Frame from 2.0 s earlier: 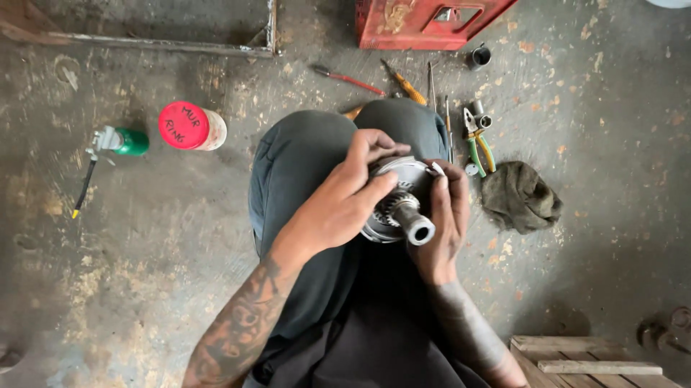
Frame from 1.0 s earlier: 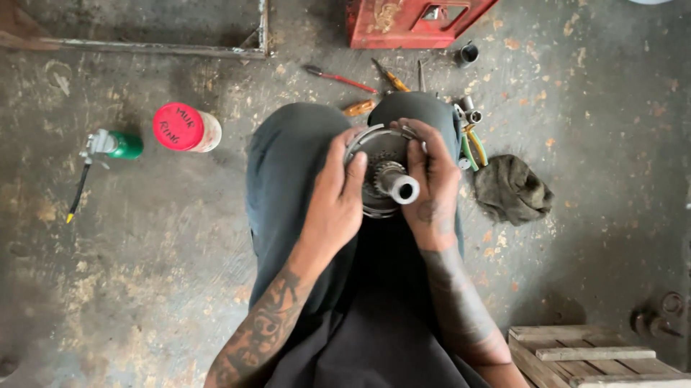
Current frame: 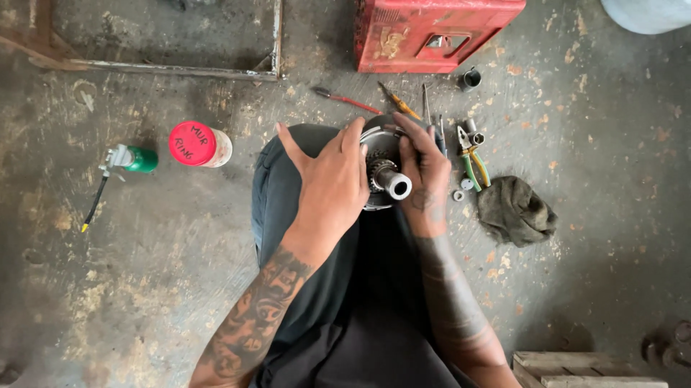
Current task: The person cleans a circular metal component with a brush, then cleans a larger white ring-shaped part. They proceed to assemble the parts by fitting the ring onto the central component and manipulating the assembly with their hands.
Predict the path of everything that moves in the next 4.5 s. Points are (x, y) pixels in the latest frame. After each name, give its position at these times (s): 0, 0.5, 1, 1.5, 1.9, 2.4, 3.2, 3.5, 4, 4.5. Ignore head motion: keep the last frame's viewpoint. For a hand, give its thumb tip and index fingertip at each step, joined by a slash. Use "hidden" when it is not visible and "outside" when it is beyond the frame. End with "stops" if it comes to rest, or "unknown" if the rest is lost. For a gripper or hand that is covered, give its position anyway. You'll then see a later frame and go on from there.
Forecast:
round metal clutch assembly with geared shaft: (384, 170) (393, 169) (395, 171) (394, 169) (389, 168) (387, 170) (388, 177) (395, 176) (400, 173) (401, 174)
thin metal retaining ring: (384, 167) (394, 167) (394, 173) (393, 172) (391, 170) (389, 172) (388, 177) (395, 176) (400, 173) (401, 174)
left hand: (362, 143)/(360, 115) (371, 166)/(366, 137) (369, 153)/(377, 135) (372, 144)/(381, 132) (366, 143)/(377, 126) (361, 142)/(373, 122) (366, 159)/(376, 127) (375, 159)/(385, 127) (434, 203)/(384, 128) (415, 207)/(389, 129)
right hand: (403, 138)/(394, 114) (426, 140)/(422, 114) (426, 153)/(425, 140) (425, 151)/(424, 143) (416, 174)/(421, 138) (421, 215)/(433, 161) (420, 208)/(424, 161) (421, 210)/(422, 155) (428, 207)/(423, 153) (427, 208)/(423, 154)

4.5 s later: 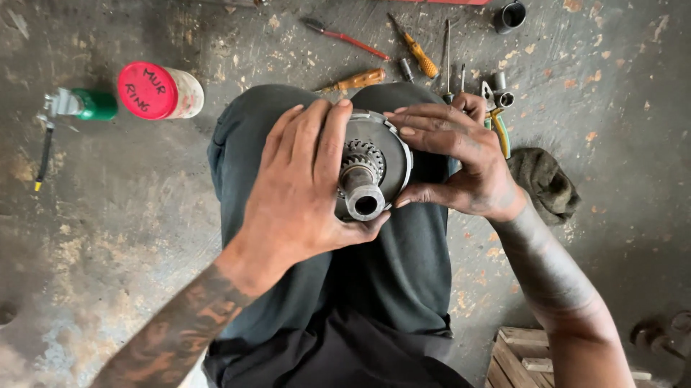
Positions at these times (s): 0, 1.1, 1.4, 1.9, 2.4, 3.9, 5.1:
round metal clutch assembly with geared shaft: (362, 165) (360, 168) (361, 165) (365, 161) (373, 159) (371, 152) (361, 206)
thin metal retaining ring: (362, 165) (360, 168) (361, 165) (365, 161) (373, 159) (371, 152) (361, 203)
left hand: (380, 207)/(342, 105) (382, 206)/(346, 111) (382, 206)/(346, 108) (376, 203)/(349, 104) (389, 193)/(362, 104) (374, 206)/(371, 95) (312, 219)/(307, 174)
right hand: (395, 209)/(396, 138) (399, 178)/(383, 138) (400, 164)/(380, 124) (396, 197)/(399, 119) (393, 196)/(409, 125) (390, 199)/(412, 123) (334, 237)/(398, 146)

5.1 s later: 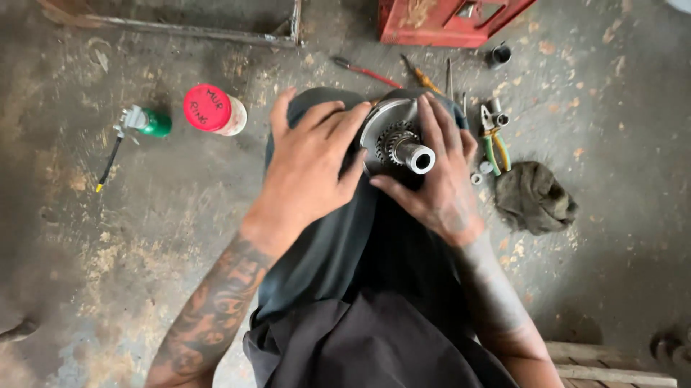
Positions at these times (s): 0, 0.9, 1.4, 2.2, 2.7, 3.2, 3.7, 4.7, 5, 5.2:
round metal clutch assembly with geared shaft: (397, 142) (436, 137) (338, 90) (322, 91) (343, 105) (340, 91) (341, 87) (346, 88) (343, 83) (335, 76)
left hand: (362, 148)/(365, 103) (363, 161)/(339, 60) (280, 111)/(351, 23) (282, 32)/(346, 14) (316, 62)/(387, 29) (306, 53)/(359, 13) (324, 59)/outside (329, 51)/(354, 2) (316, 47)/outside (294, 32)/outside
right hand: (371, 186)/(422, 101) (416, 227)/(485, 45) (309, 164)/(331, 54) (367, 142)/(364, 65) (406, 98)/(399, 54) (409, 88)/(402, 61) (394, 98)/(387, 70) (396, 101)/(391, 94) (401, 92)/(388, 83) (413, 73)/(395, 65)

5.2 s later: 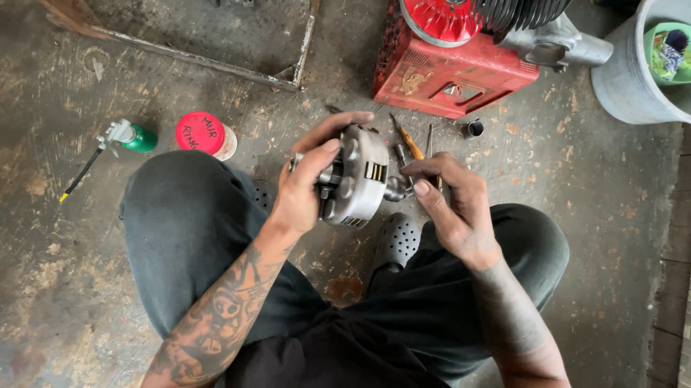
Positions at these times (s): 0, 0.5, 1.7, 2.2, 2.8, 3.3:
round metal clutch assembly with geared shaft: (357, 178) (355, 191) (375, 203) (362, 170) (354, 210) (362, 199)
left hand: (336, 148)/(368, 117) (334, 163)/(370, 132) (376, 188)/(390, 170) (343, 149)/(349, 137) (347, 198)/(370, 169) (358, 188)/(369, 159)
right hand: (419, 184)/(405, 173) (414, 205)/(380, 233) (373, 221)/(372, 209) (384, 171)/(389, 174) (370, 236)/(355, 211) (366, 215)/(360, 184)

